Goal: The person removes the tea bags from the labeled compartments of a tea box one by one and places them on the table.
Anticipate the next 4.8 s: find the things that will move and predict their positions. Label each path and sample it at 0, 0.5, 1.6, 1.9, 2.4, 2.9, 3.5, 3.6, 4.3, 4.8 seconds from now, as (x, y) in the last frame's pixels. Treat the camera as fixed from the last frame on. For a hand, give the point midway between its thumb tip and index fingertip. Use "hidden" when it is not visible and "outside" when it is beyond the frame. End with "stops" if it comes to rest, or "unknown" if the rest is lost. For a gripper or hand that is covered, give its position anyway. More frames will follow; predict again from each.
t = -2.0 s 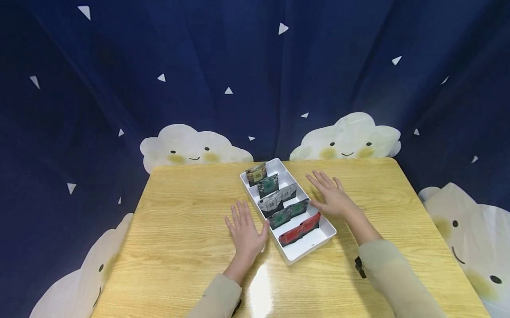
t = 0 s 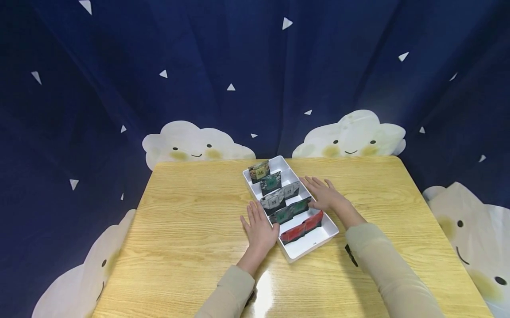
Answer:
white compartment tea box: (290, 208) (295, 208) (305, 209) (308, 210) (315, 212) (321, 217) (326, 221) (327, 221) stops
left hand: (269, 211) (272, 210) (281, 206) (284, 206) (291, 209) (296, 214) (300, 218) (301, 219) (303, 221) unknown
right hand: (307, 191) (312, 193) (325, 198) (330, 200) (337, 205) (343, 209) (347, 214) (348, 214) (351, 217) (352, 217)

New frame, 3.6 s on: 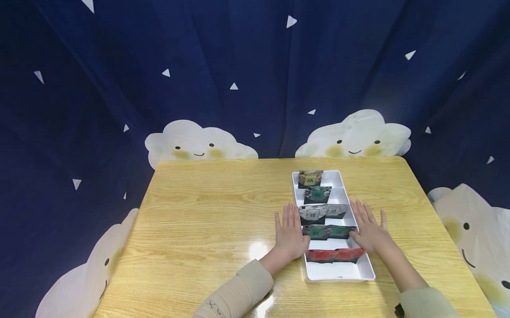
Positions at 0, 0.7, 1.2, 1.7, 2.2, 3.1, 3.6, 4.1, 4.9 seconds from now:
red tea bag: (320, 255) (320, 255) (320, 255) (320, 255) (320, 255) (320, 255) (330, 258) (330, 258) (330, 248)

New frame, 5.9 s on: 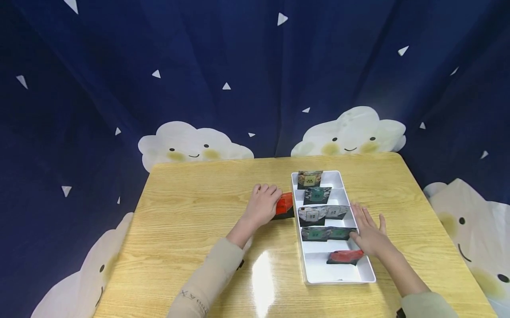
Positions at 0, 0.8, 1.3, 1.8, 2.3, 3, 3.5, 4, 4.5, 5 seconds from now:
left hand: (281, 196) (278, 197) (279, 198) (281, 199) (280, 199) (289, 196) (320, 214) (348, 245) (348, 249) (346, 250)

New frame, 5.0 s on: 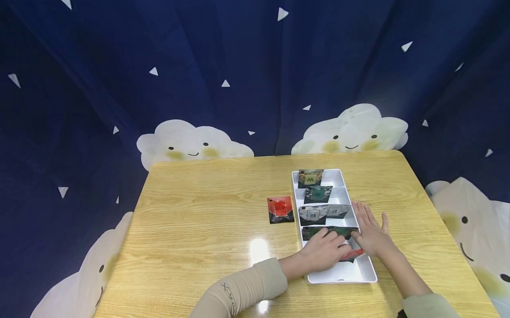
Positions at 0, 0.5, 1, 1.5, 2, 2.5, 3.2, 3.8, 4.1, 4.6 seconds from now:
red tea bag: (351, 254) (347, 254) (335, 239) (295, 218) (264, 211) (254, 211) (258, 209) (260, 209) (261, 209) (255, 206)
left hand: (347, 250) (344, 246) (330, 232) (291, 212) (262, 206) (255, 201) (256, 200) (257, 200) (256, 199) (276, 196)

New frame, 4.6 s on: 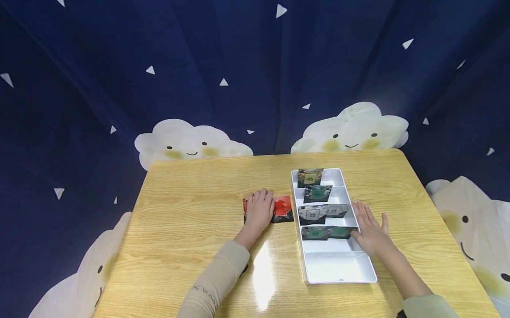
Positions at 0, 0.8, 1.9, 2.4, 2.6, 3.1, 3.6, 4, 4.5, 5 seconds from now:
green tea bag: (315, 233) (315, 233) (325, 233) (326, 226) (316, 221) (281, 212) (247, 208) (235, 211) stops
left hand: (276, 196) (327, 224) (323, 226) (321, 220) (311, 214) (275, 206) (245, 202) (235, 203) stops

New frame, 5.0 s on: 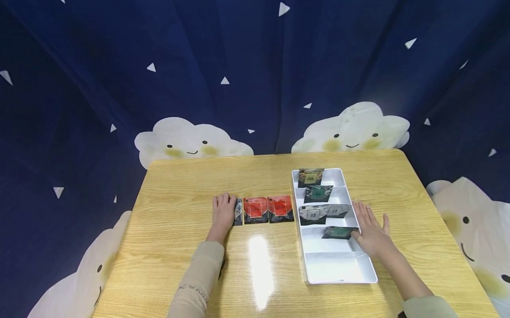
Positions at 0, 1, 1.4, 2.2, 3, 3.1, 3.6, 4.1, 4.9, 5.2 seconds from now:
green tea bag: (339, 232) (339, 232) (339, 232) (339, 232) (339, 232) (346, 230) (346, 233) (345, 233) (329, 218) (311, 213)
left hand: (236, 201) (237, 198) (247, 196) (303, 205) (341, 226) (344, 228) (343, 230) (339, 227) (319, 211) (301, 203)

